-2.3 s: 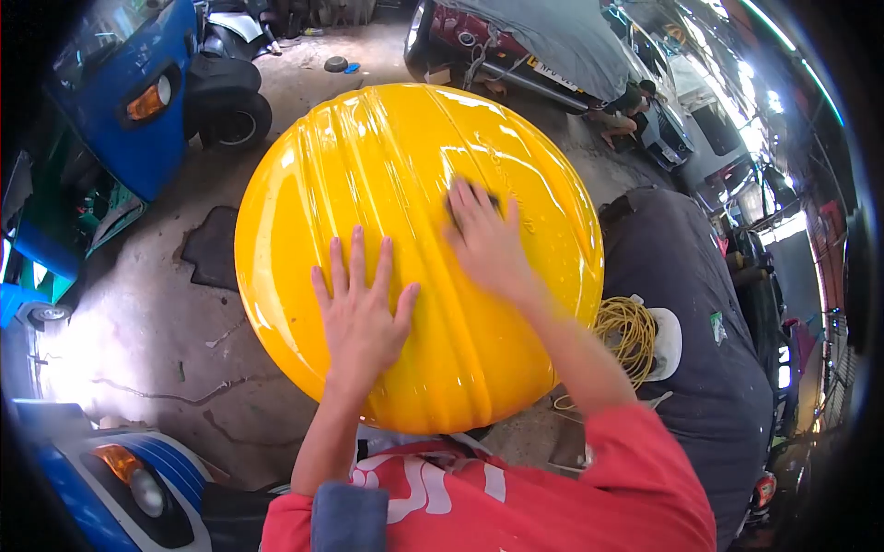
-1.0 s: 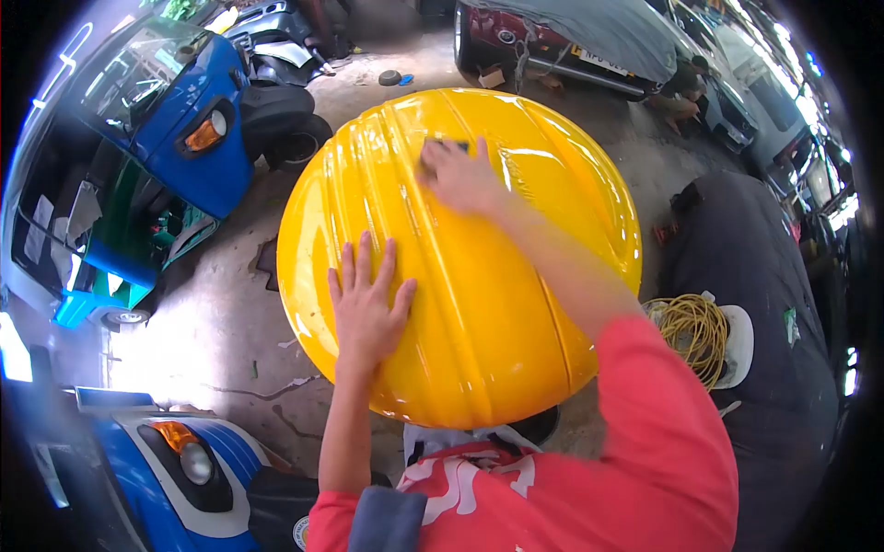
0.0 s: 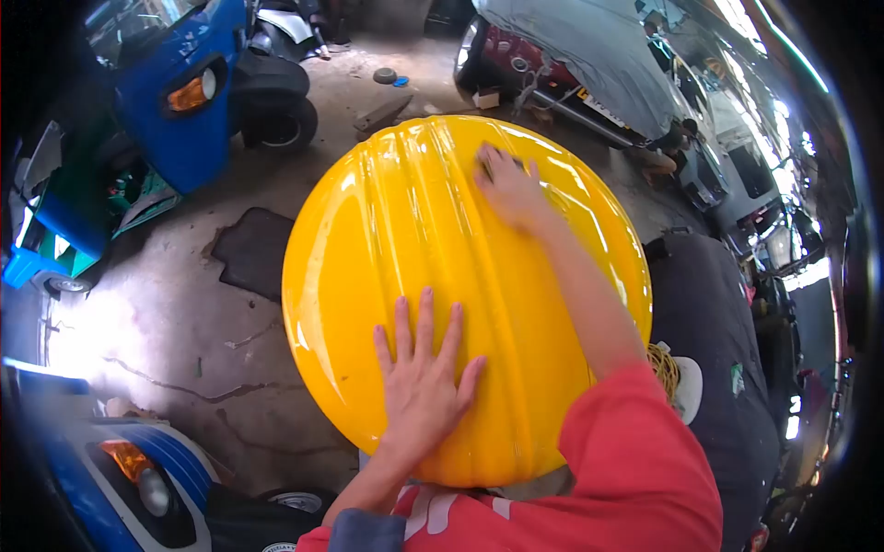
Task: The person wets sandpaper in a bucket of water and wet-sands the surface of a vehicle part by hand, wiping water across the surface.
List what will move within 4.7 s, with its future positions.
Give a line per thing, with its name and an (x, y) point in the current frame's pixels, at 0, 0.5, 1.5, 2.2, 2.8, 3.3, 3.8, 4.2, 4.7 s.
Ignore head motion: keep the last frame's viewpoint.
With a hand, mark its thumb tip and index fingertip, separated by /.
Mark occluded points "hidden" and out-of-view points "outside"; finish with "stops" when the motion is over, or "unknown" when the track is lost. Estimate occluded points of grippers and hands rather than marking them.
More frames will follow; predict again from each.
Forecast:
black sandpaper on a sanding pad: (500, 166) (470, 124) (549, 373) (570, 523) (500, 511) (427, 522) (493, 488) (614, 466) (642, 396)
black wet rag: hidden hidden hidden hidden hidden (471, 439) (516, 479) (620, 474) (594, 383)
right hand: (475, 176)/(485, 151) (451, 127)/(464, 120) (520, 410)/(539, 356) (578, 526)/(583, 512) (504, 514)/(498, 511) (426, 523)/(429, 526) (500, 491)/(490, 485) (619, 469)/(609, 451) (636, 408)/(648, 383)

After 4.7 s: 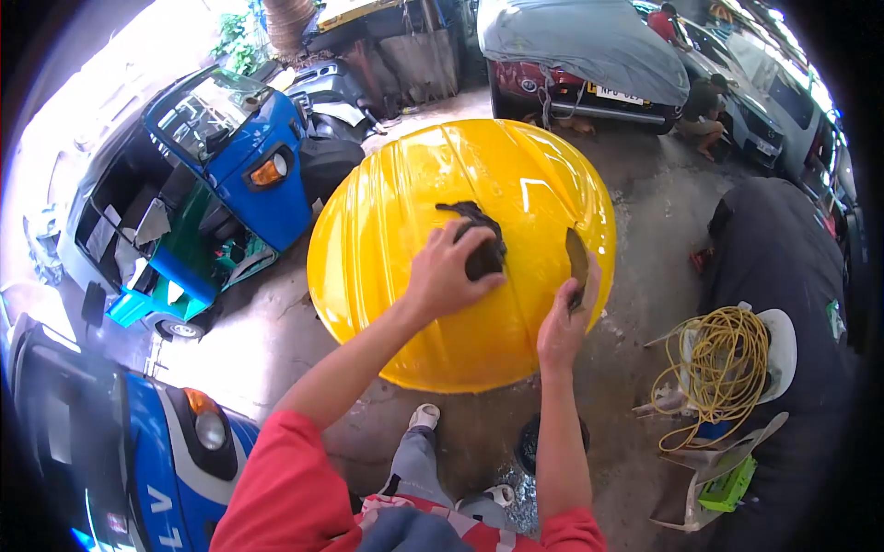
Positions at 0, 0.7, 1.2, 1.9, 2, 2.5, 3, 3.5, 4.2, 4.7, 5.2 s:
black sandpaper on a sanding pad: (576, 266) (592, 296) (599, 296) (589, 353) (592, 376) (570, 482) (552, 496) (527, 514) (530, 381) (465, 348) (479, 339)
black wet rag: (479, 244) (426, 133) (491, 207) (525, 271) (554, 330) hidden hidden hidden hidden hidden hidden
left hand: (491, 266)/(488, 239) (441, 131)/(434, 124) (477, 219)/(490, 204) (532, 307)/(533, 281) (557, 372)/(567, 331) (472, 291)/(481, 255) (510, 341)/(520, 298) (460, 215)/(453, 190) (436, 185)/(438, 162) (432, 181)/(438, 161) (430, 180)/(436, 158)
right hand: (570, 279)/(583, 252) (577, 298)/(593, 313) (585, 295)/(599, 317) (594, 364)/(589, 334) (593, 391)/(588, 361) (582, 473)/(574, 459) (564, 481)/(549, 485) (534, 508)/(523, 515) (522, 376)/(550, 362) (427, 352)/(470, 331) (436, 341)/(485, 321)

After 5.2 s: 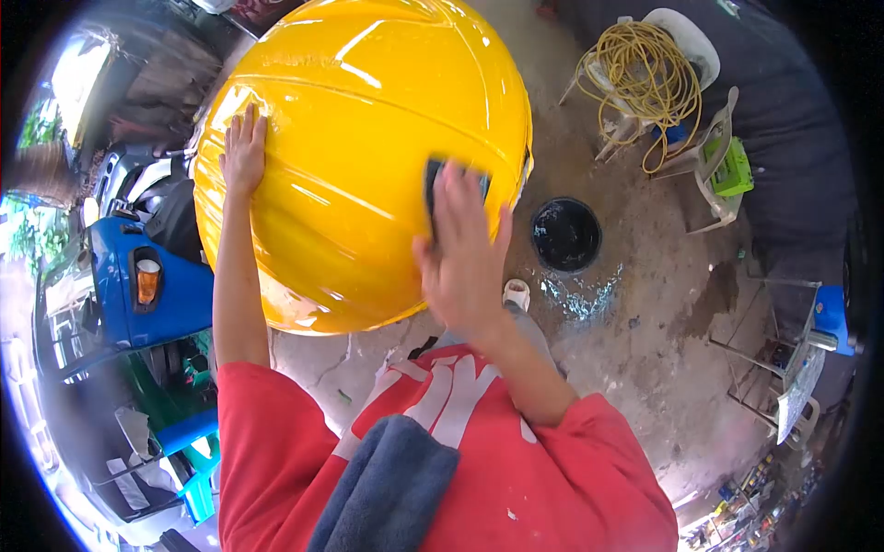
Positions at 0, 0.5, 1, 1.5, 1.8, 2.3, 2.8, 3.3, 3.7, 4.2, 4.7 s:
black sandpaper on a sanding pad: (454, 199) (459, 157) (444, 161) (488, 162) (461, 218) (466, 203) (547, 216) (448, 223) (454, 156) (485, 193) (490, 183)
left hand: (261, 126)/(249, 105) (265, 125)/(252, 104) (268, 120)/(252, 101) (351, 146)/(340, 112) (314, 107)/(283, 95) (307, 114)/(280, 95) (295, 127)/(286, 105) unknown
right hand: (416, 242)/(445, 177) (412, 228)/(438, 164) (415, 201)/(441, 145) (475, 215)/(494, 149) (453, 259)/(451, 197) (462, 241)/(457, 180) (529, 250)/(537, 199) (452, 259)/(454, 195) (454, 207)/(444, 153) (498, 223)/(478, 174) (502, 214)/(475, 166)

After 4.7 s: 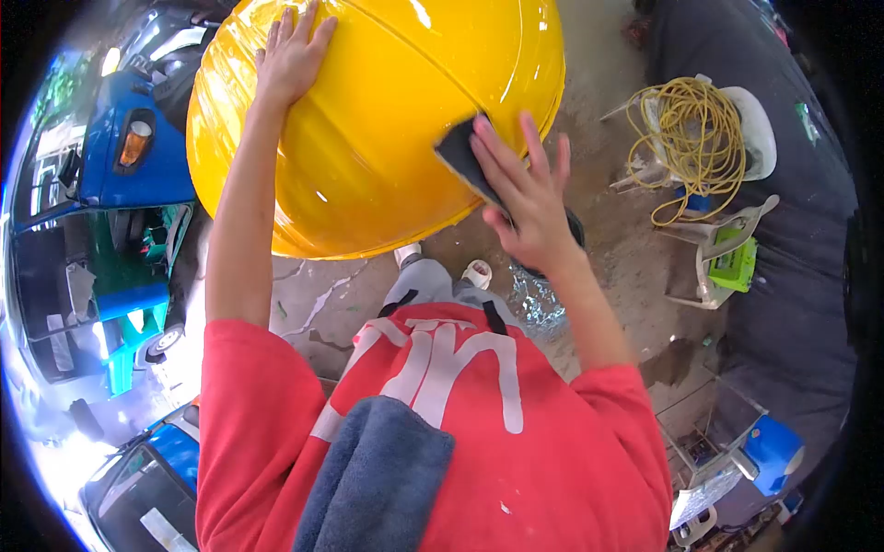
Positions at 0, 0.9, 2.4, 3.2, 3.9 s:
black sandpaper on a sanding pad: (474, 160) (394, 187) (434, 127) (446, 213) (412, 178)
right hand: (472, 197)/(465, 136) (394, 219)/(417, 146) (433, 184)/(445, 109) (446, 242)/(452, 186) (400, 224)/(420, 164)

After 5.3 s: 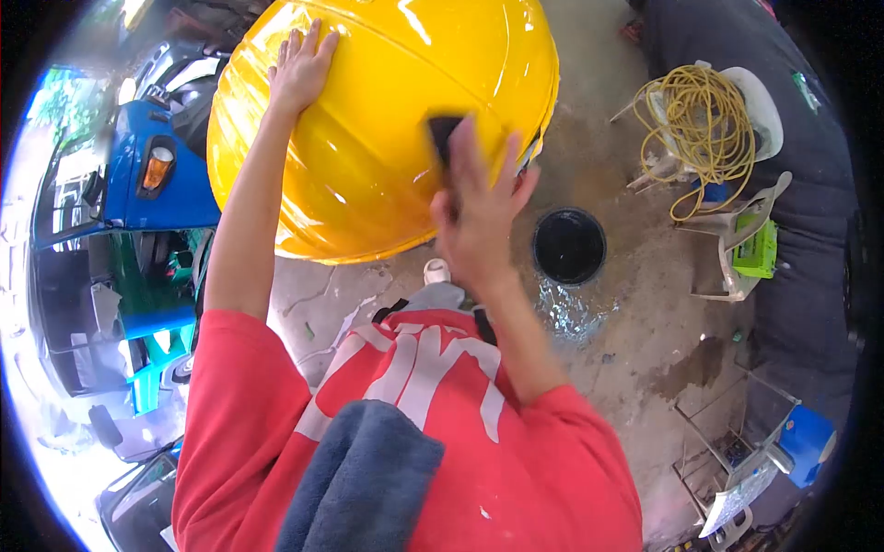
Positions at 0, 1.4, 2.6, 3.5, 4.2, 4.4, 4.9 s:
black sandpaper on a sanding pad: (450, 155) (436, 123) (449, 158) (485, 94) (605, 231) (561, 204) (498, 150)
right hand: (429, 199)/(456, 134) (459, 176)/(443, 112) (417, 209)/(441, 146) (461, 139)/(498, 91) (607, 237)/(601, 225) (559, 215)/(556, 200) (481, 185)/(503, 134)

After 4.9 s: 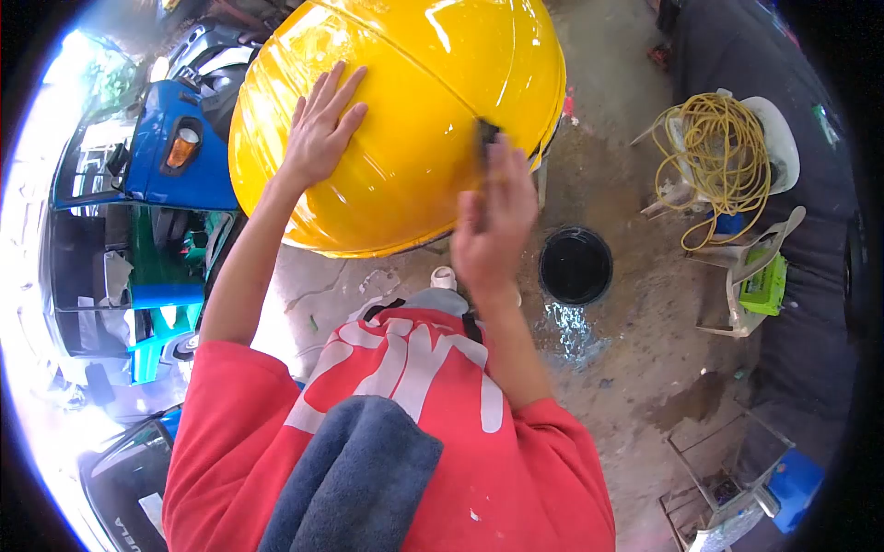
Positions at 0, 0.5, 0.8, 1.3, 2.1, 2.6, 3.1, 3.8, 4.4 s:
black sandpaper on a sanding pad: (489, 159) (450, 160) (520, 162) (449, 177) (450, 151) (447, 145) (412, 186) (574, 262) (482, 153)
right hand: (471, 192)/(494, 144) (418, 208)/(453, 155) (500, 182)/(538, 144) (411, 210)/(453, 158) (413, 193)/(453, 139) (440, 184)/(457, 132) (438, 219)/(423, 171) (570, 262)/(606, 233) (483, 175)/(474, 125)

